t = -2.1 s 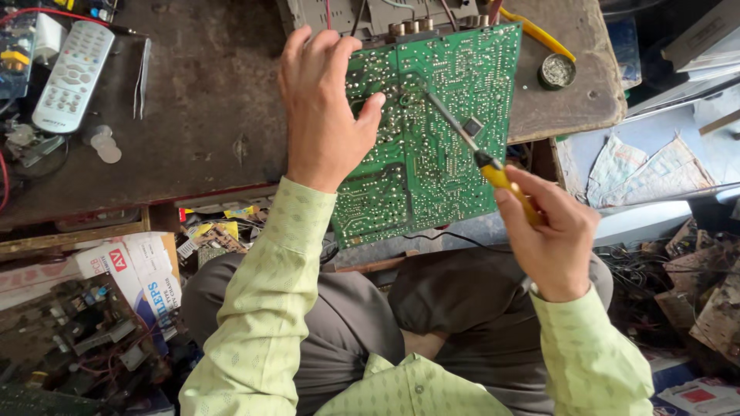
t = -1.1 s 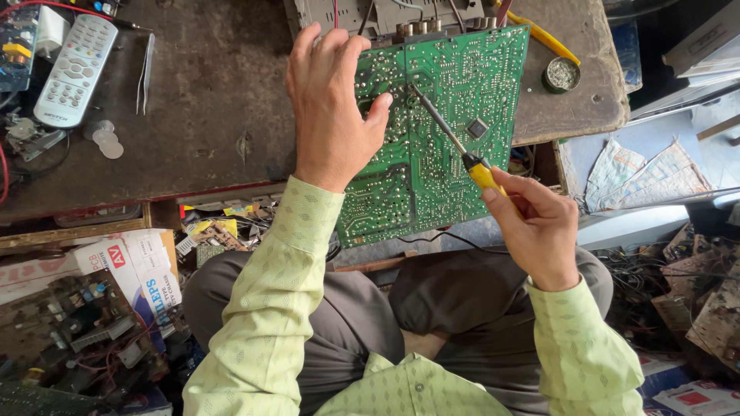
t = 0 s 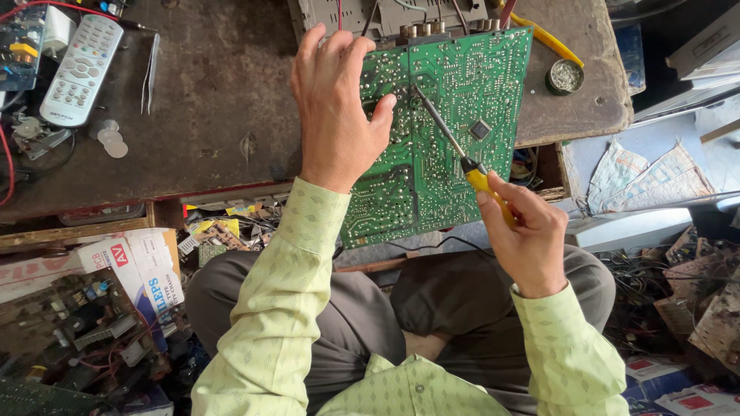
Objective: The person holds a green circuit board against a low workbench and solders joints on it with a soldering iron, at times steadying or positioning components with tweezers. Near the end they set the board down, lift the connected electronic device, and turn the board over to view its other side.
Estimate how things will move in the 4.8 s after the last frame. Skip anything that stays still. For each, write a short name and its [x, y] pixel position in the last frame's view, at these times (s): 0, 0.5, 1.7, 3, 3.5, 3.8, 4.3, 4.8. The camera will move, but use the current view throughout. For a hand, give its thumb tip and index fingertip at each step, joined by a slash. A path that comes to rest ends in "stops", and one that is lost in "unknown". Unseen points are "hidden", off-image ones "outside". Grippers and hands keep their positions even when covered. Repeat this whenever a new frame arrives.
yellow-handled soldering iron: [468, 165] [475, 179] [532, 210] outside outside outside outside outside
green circuit board: [425, 138] [430, 141] [440, 143] [568, 131] stops
metal tweezers: [149, 74] [149, 74] [149, 74] [149, 74] [149, 74] [149, 74] [255, 68] [454, 56]
left hand: [391, 100]/[372, 47] [401, 111]/[383, 59] [414, 120]/[395, 59] outside outside [726, 249]/[734, 253] [580, 78]/[573, 87] [462, 62]/[445, 54]
right hand: [484, 198]/[491, 179] [486, 209]/[493, 189] [552, 250]/[565, 223] outside outside outside outside outside

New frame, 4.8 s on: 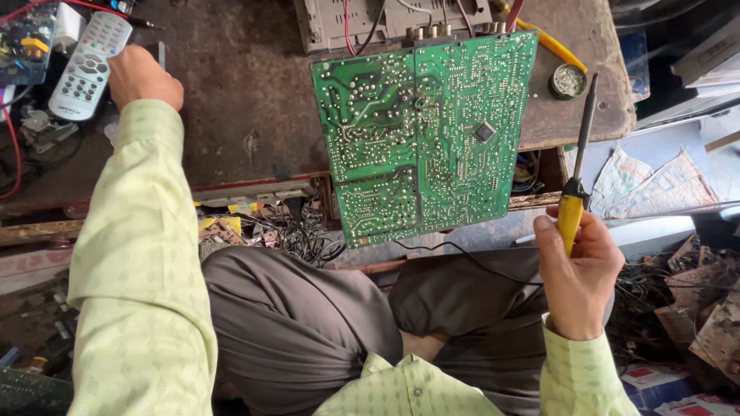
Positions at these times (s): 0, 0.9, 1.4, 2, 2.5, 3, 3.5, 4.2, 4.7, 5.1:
yellow-handled soldering iron: [573, 188] [544, 142] [525, 147] [534, 107] [518, 107] [516, 105] [516, 105] [516, 104] [512, 109] [510, 110]
metal tweezers: [161, 58] [384, 129] [382, 130] [373, 121] [368, 119] [373, 120] [374, 119] [371, 122] [370, 120] [364, 115]
left hand: [173, 64]/[148, 56] [391, 137]/[369, 134] [389, 132]/[365, 130] [380, 121]/[353, 123] [375, 117]/[348, 120] [381, 119]/[354, 121] [381, 120]/[356, 119] [380, 122]/[353, 123] [378, 118]/[350, 119] [372, 114]/[343, 114]
right hand: [543, 223]/[548, 215] [560, 173]/[583, 148] [548, 176]/[565, 154] [571, 138]/[580, 115] [559, 134]/[562, 111] [561, 137]/[561, 112] [559, 136]/[562, 113] [562, 131]/[563, 110] [557, 137]/[562, 120] [549, 134]/[557, 117]

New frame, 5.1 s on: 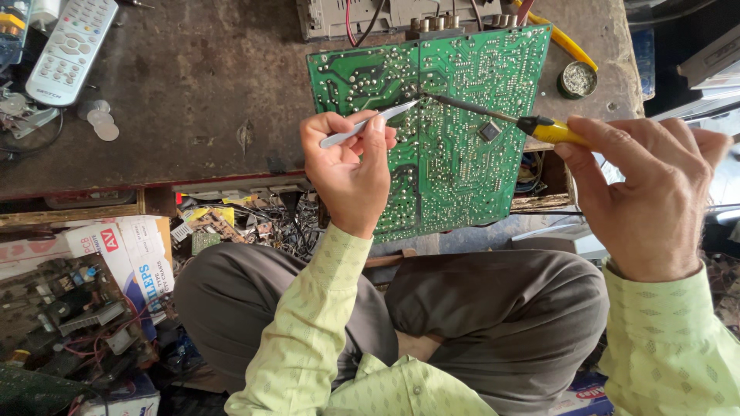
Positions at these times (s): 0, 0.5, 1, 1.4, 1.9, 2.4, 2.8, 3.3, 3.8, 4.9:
yellow-handled soldering iron: [527, 124] [518, 149] [510, 158] [510, 156] [510, 160] [508, 169] [651, 143] [639, 144] [552, 150] [512, 149]
metal tweezers: [370, 122] [370, 126] [371, 128] [370, 126] [369, 126] [369, 132] [369, 130] [361, 137] [363, 136] [360, 128]
left hand: [379, 122]/[348, 122] [380, 126]/[347, 128] [381, 128]/[348, 129] [381, 125]/[348, 123] [379, 127]/[343, 129] [379, 135]/[344, 134] [379, 134]/[346, 135] [370, 140]/[330, 138] [373, 140]/[338, 137] [371, 128]/[336, 128]
right hand: [568, 151]/[579, 134] [549, 184]/[551, 153] [544, 193]/[551, 164] [542, 191]/[547, 161] [538, 194]/[547, 169] [534, 201]/[542, 179] [655, 172]/[681, 154] [649, 167]/[665, 161] [585, 183]/[604, 155] [550, 182]/[557, 152]

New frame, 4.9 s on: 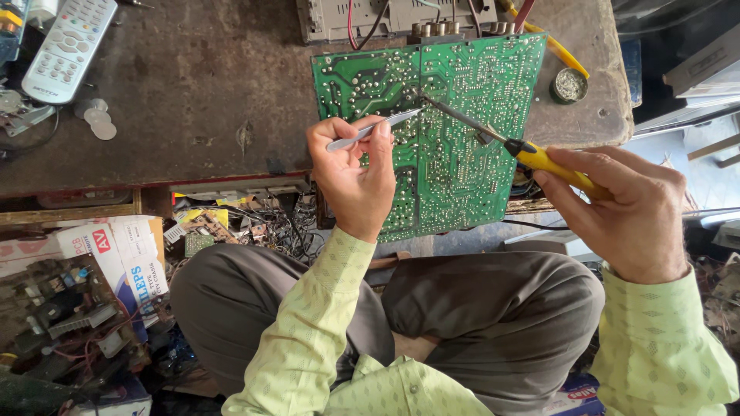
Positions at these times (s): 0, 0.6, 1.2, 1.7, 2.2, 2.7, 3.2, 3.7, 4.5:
yellow-handled soldering iron: [515, 147] [514, 147] [513, 149] [517, 145] [574, 131] [594, 129] [618, 161] [566, 194] [574, 205]
metal tweezers: [375, 128] [375, 128] [377, 126] [377, 123] [401, 125] [450, 129] [306, 157] [258, 125] [261, 131]
left hand: [385, 128]/[352, 128] [385, 129]/[353, 128] [388, 128]/[355, 125] [387, 125]/[353, 127] [408, 128]/[383, 130] [431, 151]/[436, 156] [302, 178]/[296, 184] [258, 138]/[250, 136] [480, 122]/[463, 105]
right hand: [550, 177]/[556, 149] [545, 174]/[555, 149] [543, 177]/[553, 153] [552, 173]/[564, 151] [599, 161]/[619, 138] [614, 162]/[636, 143] [626, 196]/[645, 181] [567, 230]/[578, 213] [574, 240]/[588, 223]

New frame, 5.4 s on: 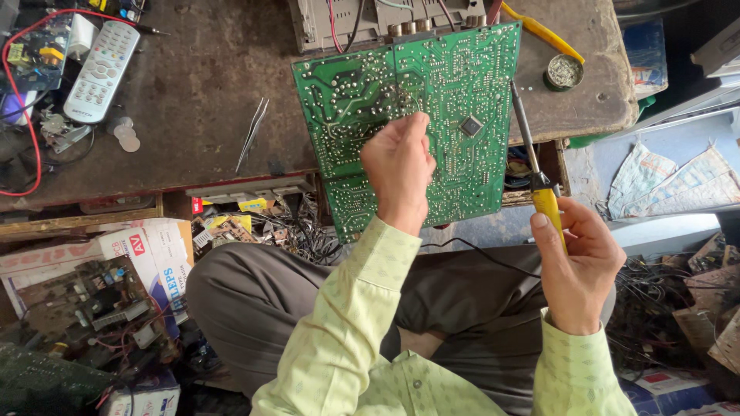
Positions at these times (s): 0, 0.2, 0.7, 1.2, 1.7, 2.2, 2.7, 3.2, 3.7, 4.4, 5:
yellow-handled soldering iron: [540, 181] [540, 181] [543, 174] [587, 145] [582, 101] [573, 166] [417, 170] [411, 148] [404, 149] [409, 158] [403, 157]
green circuit board: [412, 131] [412, 131] [412, 131] [412, 131] [412, 131] [412, 131] [393, 125] stops
left hand: [423, 115]/[430, 120] [424, 113]/[435, 114] [424, 114]/[431, 112] [463, 157]/[474, 179] [284, 154]/[298, 179] [246, 114]/[234, 107] [270, 139]/[254, 93] [277, 153]/[249, 89] [271, 151]/[244, 91] [272, 132]/[253, 73] [275, 138]/[251, 91]
right hand: [539, 217]/[552, 200] [539, 218]/[554, 200] [539, 209]/[551, 193] [580, 188]/[606, 169] [593, 125]/[610, 105] [562, 173]/[574, 161] [429, 203]/[443, 183] [423, 181]/[439, 160] [414, 182]/[430, 161] [420, 193]/[432, 171] [412, 193]/[424, 170]

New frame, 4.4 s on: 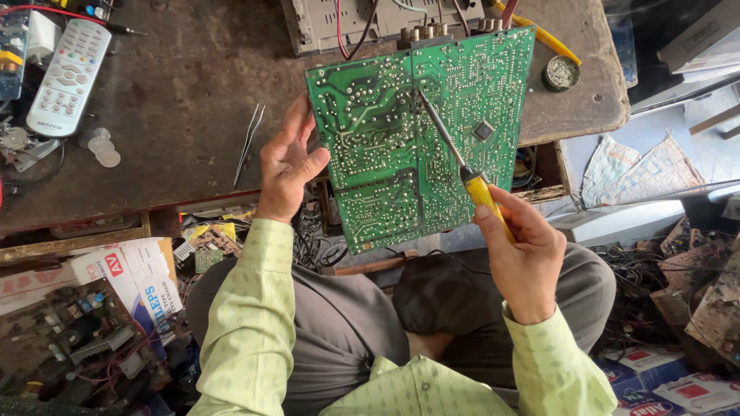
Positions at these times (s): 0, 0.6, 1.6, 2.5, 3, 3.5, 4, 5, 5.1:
yellow-handled soldering iron: [468, 176] [466, 176] [590, 152] [478, 174] [470, 170] [466, 170] [472, 170] [470, 156] [474, 159]
green circuit board: [422, 139] [422, 138] [416, 139] [420, 138] [420, 137] [422, 133] [429, 134] [431, 125] [431, 127]
left hand: [329, 155]/[309, 95] [329, 160]/[313, 115] [317, 153]/[310, 106] [331, 166]/[312, 114] [327, 164]/[304, 101] [402, 96]/[374, 25] [406, 101]/[392, 43] [404, 82]/[393, 22] [405, 86]/[394, 26]
right hand: [483, 210]/[491, 188] [478, 212]/[487, 188] [601, 176]/[617, 167] [493, 205]/[505, 182] [484, 204]/[499, 181] [481, 203]/[488, 180] [486, 205]/[490, 180] [481, 186]/[487, 163] [486, 196]/[496, 175]

